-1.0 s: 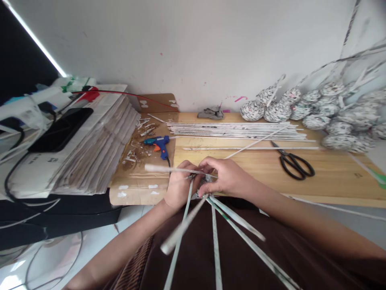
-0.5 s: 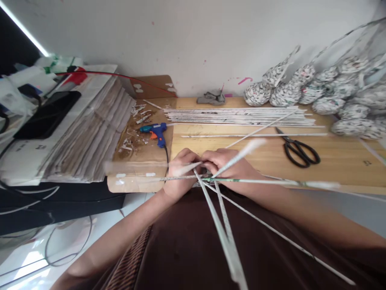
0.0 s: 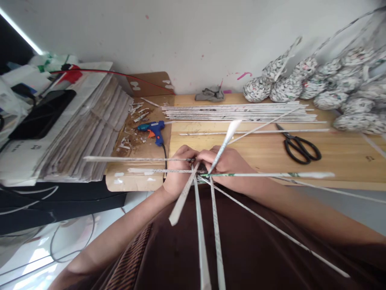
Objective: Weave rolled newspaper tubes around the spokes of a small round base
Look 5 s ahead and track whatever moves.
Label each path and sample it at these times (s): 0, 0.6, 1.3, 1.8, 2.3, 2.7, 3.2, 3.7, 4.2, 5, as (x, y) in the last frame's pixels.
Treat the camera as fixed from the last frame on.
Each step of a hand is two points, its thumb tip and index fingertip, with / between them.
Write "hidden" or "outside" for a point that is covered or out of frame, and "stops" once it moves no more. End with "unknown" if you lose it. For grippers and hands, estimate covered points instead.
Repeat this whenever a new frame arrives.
left hand: (199, 160)/(201, 163) (199, 160)/(200, 163) (198, 156)/(194, 158) (200, 160)/(196, 161) (201, 161)/(200, 162) (199, 159)/(201, 156) (193, 158)/(195, 158) (193, 161)/(196, 161) (194, 161)/(197, 161) (191, 157)/(195, 157)
right hand: (204, 167)/(200, 166) (207, 161)/(199, 160) (206, 161)/(200, 157) (206, 153)/(204, 154) (209, 154)/(210, 155) (208, 158)/(207, 159) (209, 171)/(205, 166) (215, 161)/(213, 159) (215, 148)/(220, 139) (201, 162)/(198, 161)

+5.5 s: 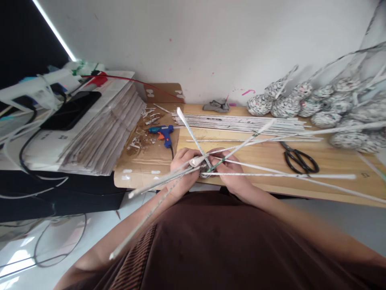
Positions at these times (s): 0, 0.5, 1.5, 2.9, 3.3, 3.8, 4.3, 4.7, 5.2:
small woven newspaper base with long spokes: (207, 167) (206, 169) (205, 178) (206, 178) (206, 178) (206, 179) (207, 180) (206, 175) (202, 167)
right hand: (209, 157)/(210, 156) (211, 159)/(212, 157) (208, 165)/(207, 165) (210, 167)/(210, 166) (212, 167)/(212, 167) (207, 162)/(208, 165) (212, 170)/(211, 170) (210, 168)/(213, 166) (205, 174)/(201, 165)

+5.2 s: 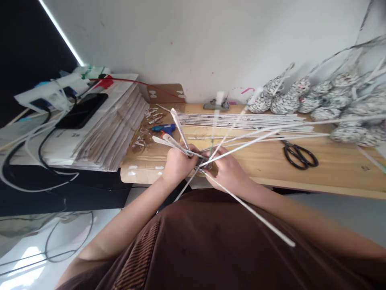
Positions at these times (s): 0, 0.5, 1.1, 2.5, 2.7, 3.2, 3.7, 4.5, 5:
small woven newspaper base with long spokes: (203, 162) (200, 162) (202, 164) (203, 173) (204, 175) (208, 174) stops
left hand: (194, 154)/(198, 154) (192, 153)/(196, 153) (193, 155)/(196, 156) (198, 162)/(199, 164) (200, 165)/(200, 166) (199, 165)/(201, 167) (197, 164)/(199, 166) (200, 166)/(203, 166) (201, 165)/(204, 163)
right hand: (206, 168)/(202, 160) (196, 169)/(198, 164) (195, 165)/(198, 165) (230, 156)/(207, 162) (206, 171)/(199, 163) (207, 167)/(210, 165) (214, 159)/(218, 155) (214, 164)/(216, 165) (214, 159)/(214, 158)

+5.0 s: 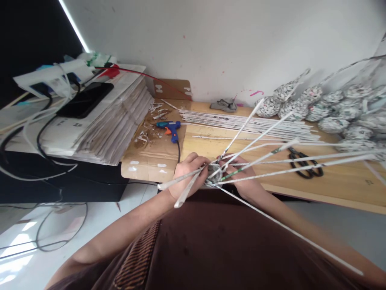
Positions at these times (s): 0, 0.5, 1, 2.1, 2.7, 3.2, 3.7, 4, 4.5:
left hand: (205, 166)/(209, 164) (208, 166)/(213, 166) (209, 171)/(210, 163) (208, 172)/(209, 171) (205, 166)/(208, 168) (205, 167)/(209, 167) (206, 168)/(210, 169) (206, 169)/(210, 169) (209, 171)/(211, 172)
right hand: (219, 161)/(219, 160) (217, 166)/(218, 163) (219, 169)/(218, 167) (216, 169)/(216, 168) (214, 169)/(217, 168) (214, 172)/(213, 170) (212, 168)/(215, 170) (211, 171)/(214, 169) (219, 175)/(213, 173)

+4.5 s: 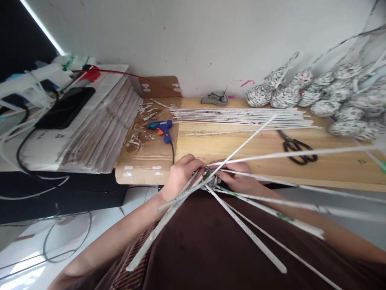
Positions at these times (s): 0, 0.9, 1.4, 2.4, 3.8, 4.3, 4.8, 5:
small woven newspaper base with long spokes: (210, 179) (209, 172) (209, 171) (209, 171) (208, 170) (204, 171) (207, 174) (207, 173)
left hand: (205, 168)/(207, 169) (202, 166)/(207, 162) (206, 165)/(207, 163) (203, 164)/(205, 164) (200, 158)/(202, 160) (200, 160)/(202, 162) stops
right hand: (215, 171)/(208, 169) (212, 163)/(209, 160) (212, 163)/(209, 161) (209, 157)/(209, 155) (224, 164)/(209, 173) (218, 192)/(199, 200) (205, 173)/(201, 166) (207, 168)/(202, 167)

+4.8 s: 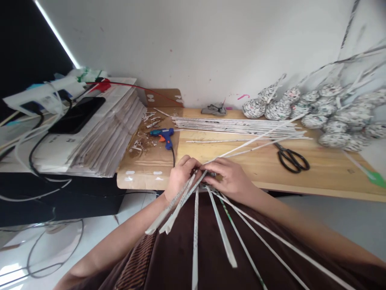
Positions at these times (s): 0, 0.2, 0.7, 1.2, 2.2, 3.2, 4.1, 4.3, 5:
left hand: (199, 170)/(202, 170) (200, 168)/(201, 169) (197, 169)/(200, 169) (198, 170)/(203, 169) (199, 170)/(204, 170) (202, 169)/(207, 167) (201, 173)/(210, 178) (202, 173)/(205, 172) (201, 168)/(205, 165)
right hand: (204, 179)/(200, 172) (206, 174)/(201, 173) (217, 160)/(219, 161) (218, 161)/(220, 162) (211, 169)/(210, 168) (209, 171)/(208, 169) (212, 172)/(209, 170) (211, 170)/(209, 170) (211, 167)/(209, 169)

